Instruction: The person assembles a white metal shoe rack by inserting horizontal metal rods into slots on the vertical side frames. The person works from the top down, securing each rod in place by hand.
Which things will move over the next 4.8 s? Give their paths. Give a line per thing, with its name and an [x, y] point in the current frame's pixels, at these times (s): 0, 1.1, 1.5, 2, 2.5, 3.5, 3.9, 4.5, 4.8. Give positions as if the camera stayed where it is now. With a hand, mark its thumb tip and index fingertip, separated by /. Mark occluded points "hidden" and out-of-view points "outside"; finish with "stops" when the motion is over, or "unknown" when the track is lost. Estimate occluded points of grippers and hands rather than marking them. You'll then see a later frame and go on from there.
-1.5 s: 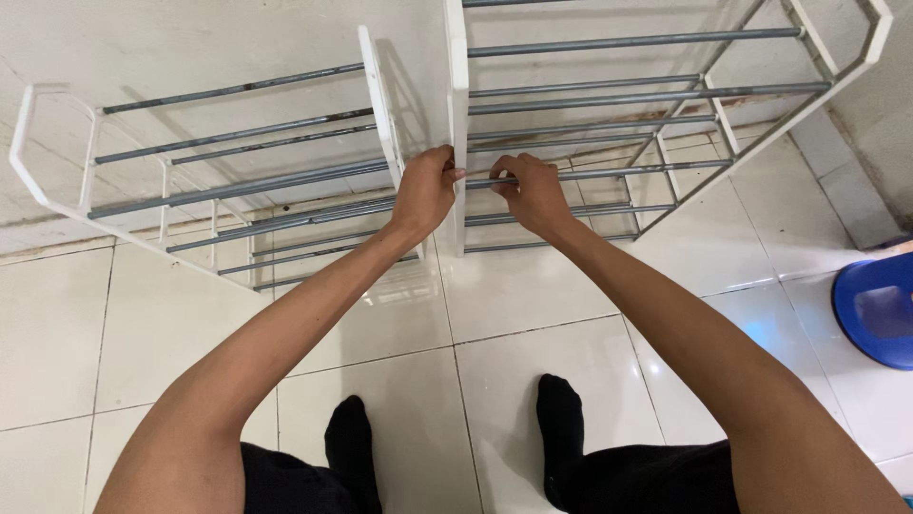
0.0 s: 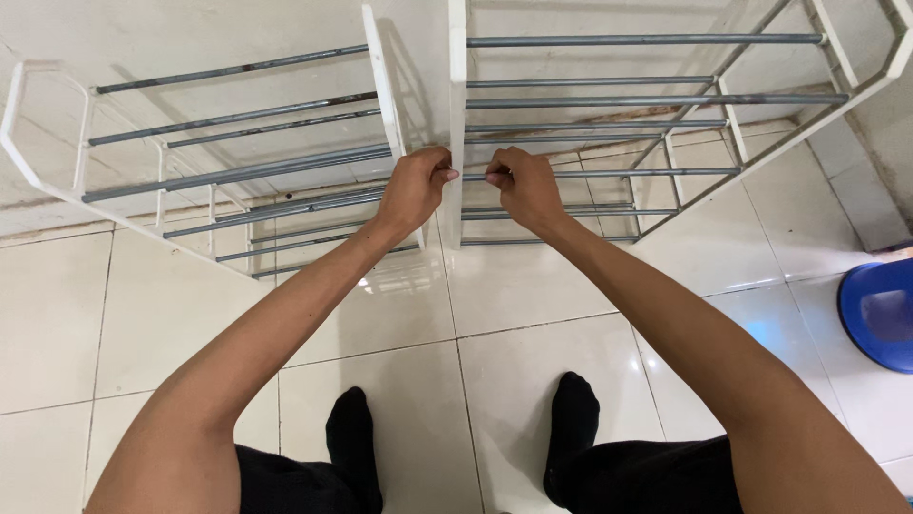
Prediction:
white shoe rack with gray metal rods: [606, 128] [619, 130] [616, 134] [613, 134] [615, 126] [598, 147] [596, 145] [600, 143] [604, 149]
left hand: [455, 169]/[447, 172] [454, 115]/[451, 126] [456, 118]/[452, 125] [457, 124]/[451, 134] [483, 200]/[479, 193] [460, 207]/[495, 180] [461, 219]/[496, 202] [445, 223]/[436, 183] [444, 238]/[441, 180]
right hand: [491, 173]/[491, 175] [525, 98]/[525, 111] [516, 108]/[520, 114] [520, 108]/[517, 114] [560, 171]/[552, 153] [571, 192]/[563, 190] [558, 197]/[559, 190] [536, 191]/[527, 186] [535, 193]/[530, 190]

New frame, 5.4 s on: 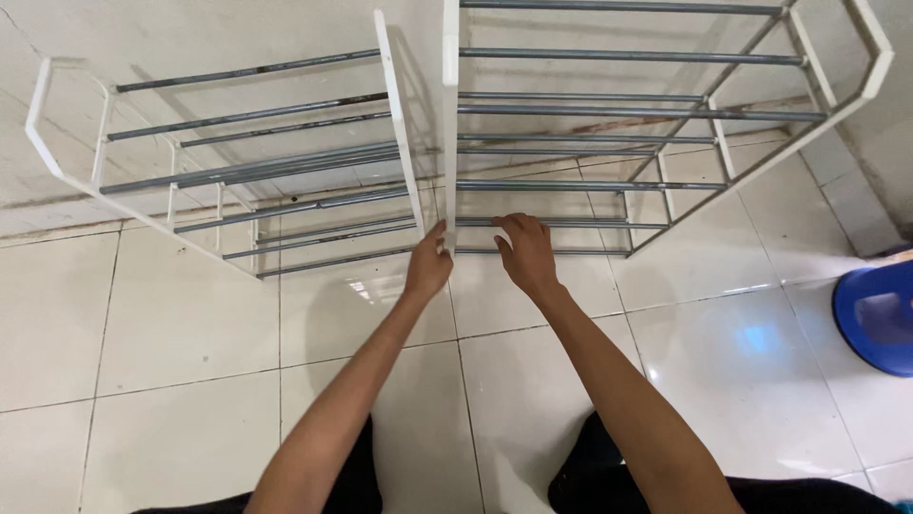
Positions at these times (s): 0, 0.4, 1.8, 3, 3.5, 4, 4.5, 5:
white shoe rack with gray metal rods: [599, 140] [602, 146] [598, 155] [574, 157] [586, 160] [578, 162] [586, 161] [595, 172]
left hand: [442, 252]/[441, 218] [455, 257]/[445, 219] [482, 251]/[496, 218] [484, 238]/[498, 194] [476, 248]/[490, 232] [443, 246]/[434, 223] [440, 241]/[440, 227] [440, 243]/[440, 233]
right hand: [499, 239]/[494, 223] [489, 232]/[491, 228] [530, 241]/[536, 239] [544, 239]/[553, 198] [541, 244]/[538, 232] [489, 245]/[485, 229] [479, 242]/[474, 242] [479, 247]/[473, 245]

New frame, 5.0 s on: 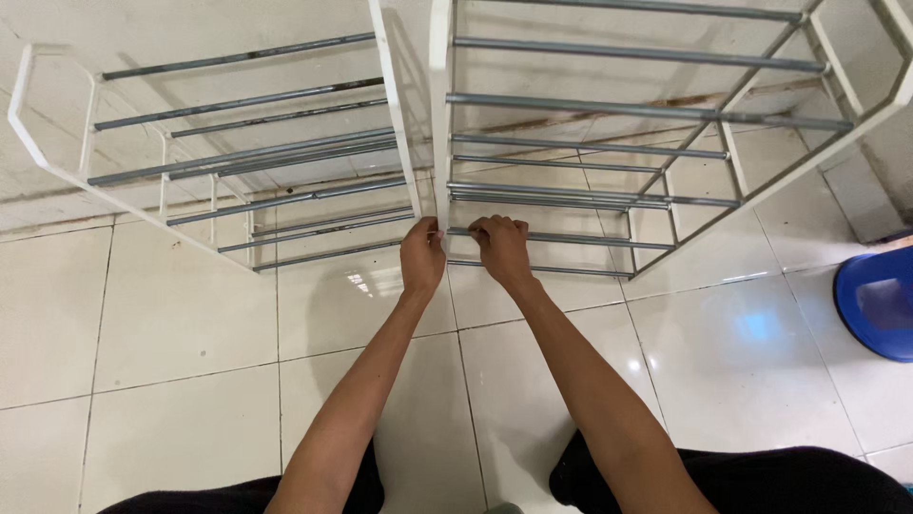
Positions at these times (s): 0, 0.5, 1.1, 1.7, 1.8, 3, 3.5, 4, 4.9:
white shoe rack with gray metal rods: [592, 157] [596, 167] [604, 169] [602, 156] [604, 156] [615, 178] [615, 174] [601, 168] [608, 171]
left hand: [439, 230]/[439, 220] [437, 232]/[429, 210] [451, 202]/[450, 183] [452, 193]/[449, 181] [450, 194]/[444, 170] [452, 146]/[458, 121] [453, 155]/[457, 123] [438, 149]/[441, 119] [452, 162]/[428, 108]
right hand: [478, 234]/[471, 232] [484, 247]/[477, 242] [526, 208]/[523, 208] [531, 196]/[522, 192] [527, 198]/[519, 190] [527, 147]/[523, 151] [524, 145]/[519, 151] [509, 140]/[506, 145] [509, 145]/[513, 152]

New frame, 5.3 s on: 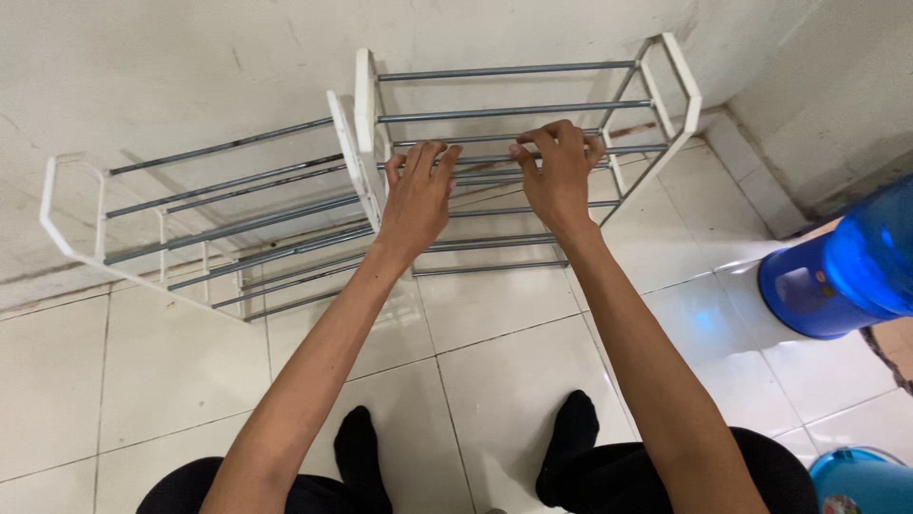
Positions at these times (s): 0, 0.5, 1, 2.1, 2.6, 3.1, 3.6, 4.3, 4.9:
white shoe rack with gray metal rods: [506, 174] [489, 172] [490, 165] [486, 168] [487, 164] [485, 168] [482, 170] [487, 204] [526, 204]
left hand: [447, 184]/[459, 150] [420, 175]/[441, 154] [533, 158]/[542, 137] [555, 151]/[556, 155] [553, 155]/[558, 150] [560, 146]/[559, 148] [479, 181]/[502, 152] [350, 222]/[355, 201] [405, 246]/[387, 216]
right hand: [517, 150]/[520, 145] [510, 153]/[508, 161] [619, 158]/[672, 115] [616, 151]/[625, 138] [617, 150]/[622, 146] [618, 149]/[629, 141] [606, 153]/[646, 106] [468, 181]/[467, 175] [525, 151]/[523, 148]

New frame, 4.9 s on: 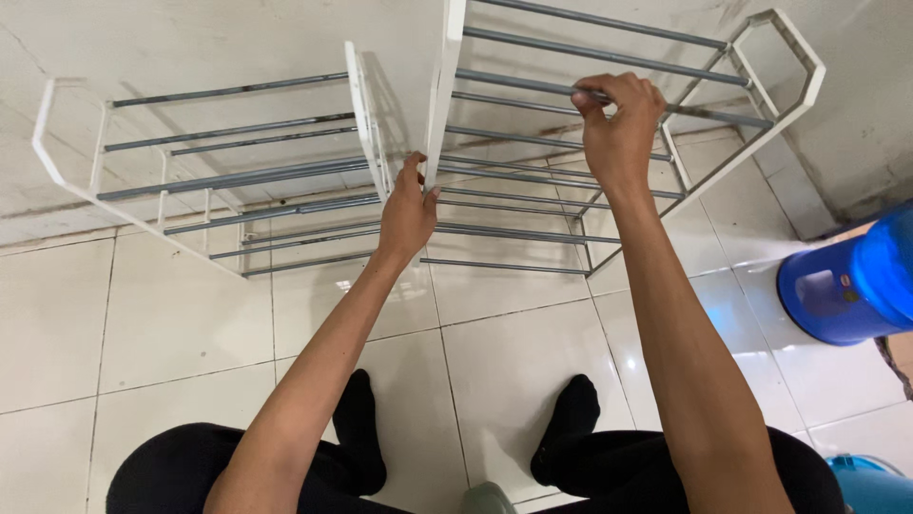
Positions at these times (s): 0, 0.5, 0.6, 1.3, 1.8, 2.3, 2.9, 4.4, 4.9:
white shoe rack with gray metal rods: [568, 154] [567, 150] [567, 149] [575, 155] [582, 191] [585, 199] [575, 218] [537, 225] [544, 211]
left hand: [435, 191]/[420, 158] [441, 187]/[433, 168] [440, 185]/[431, 162] [451, 176]/[446, 161] [467, 184]/[463, 170] [474, 188]/[467, 181] [471, 199]/[465, 202] [453, 210]/[442, 189] [444, 237]/[434, 226]
right hand: [577, 95]/[575, 92] [592, 106]/[601, 85] [586, 127]/[591, 106] [562, 167]/[559, 162] [576, 170]/[573, 169] [578, 173]/[572, 170] [570, 184]/[561, 183] [521, 201]/[515, 185] [490, 237]/[482, 225]

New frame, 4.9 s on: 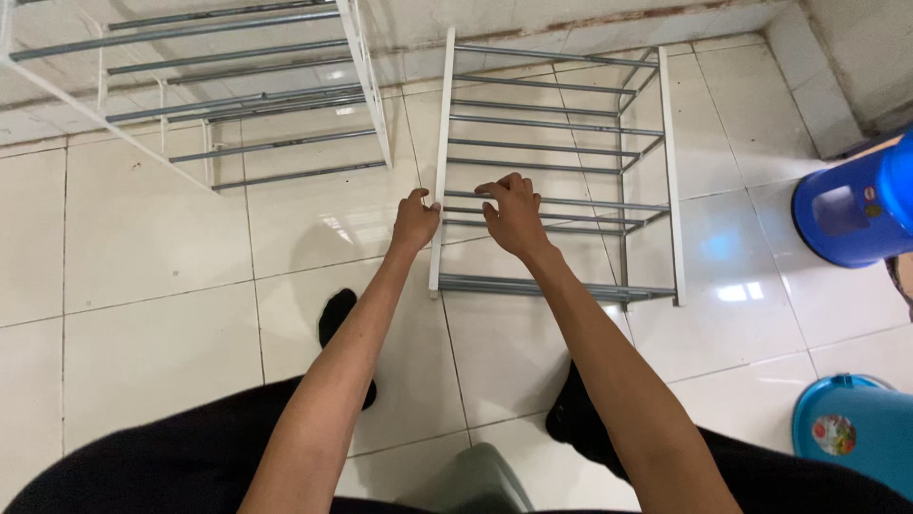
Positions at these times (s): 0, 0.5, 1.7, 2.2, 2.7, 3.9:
white shoe rack with gray metal rods: [549, 174] [550, 190] [543, 171] [529, 172] [499, 162] [489, 165]
left hand: [437, 203]/[426, 190] [430, 243]/[427, 223] [434, 233]/[436, 233] [415, 237]/[425, 238] [402, 243]/[408, 244] [395, 244]/[393, 231]
right hand: [488, 206]/[478, 191] [483, 240]/[475, 222] [445, 268]/[445, 259] [430, 269]/[422, 266] [413, 274]/[409, 271] [412, 265]/[402, 267]

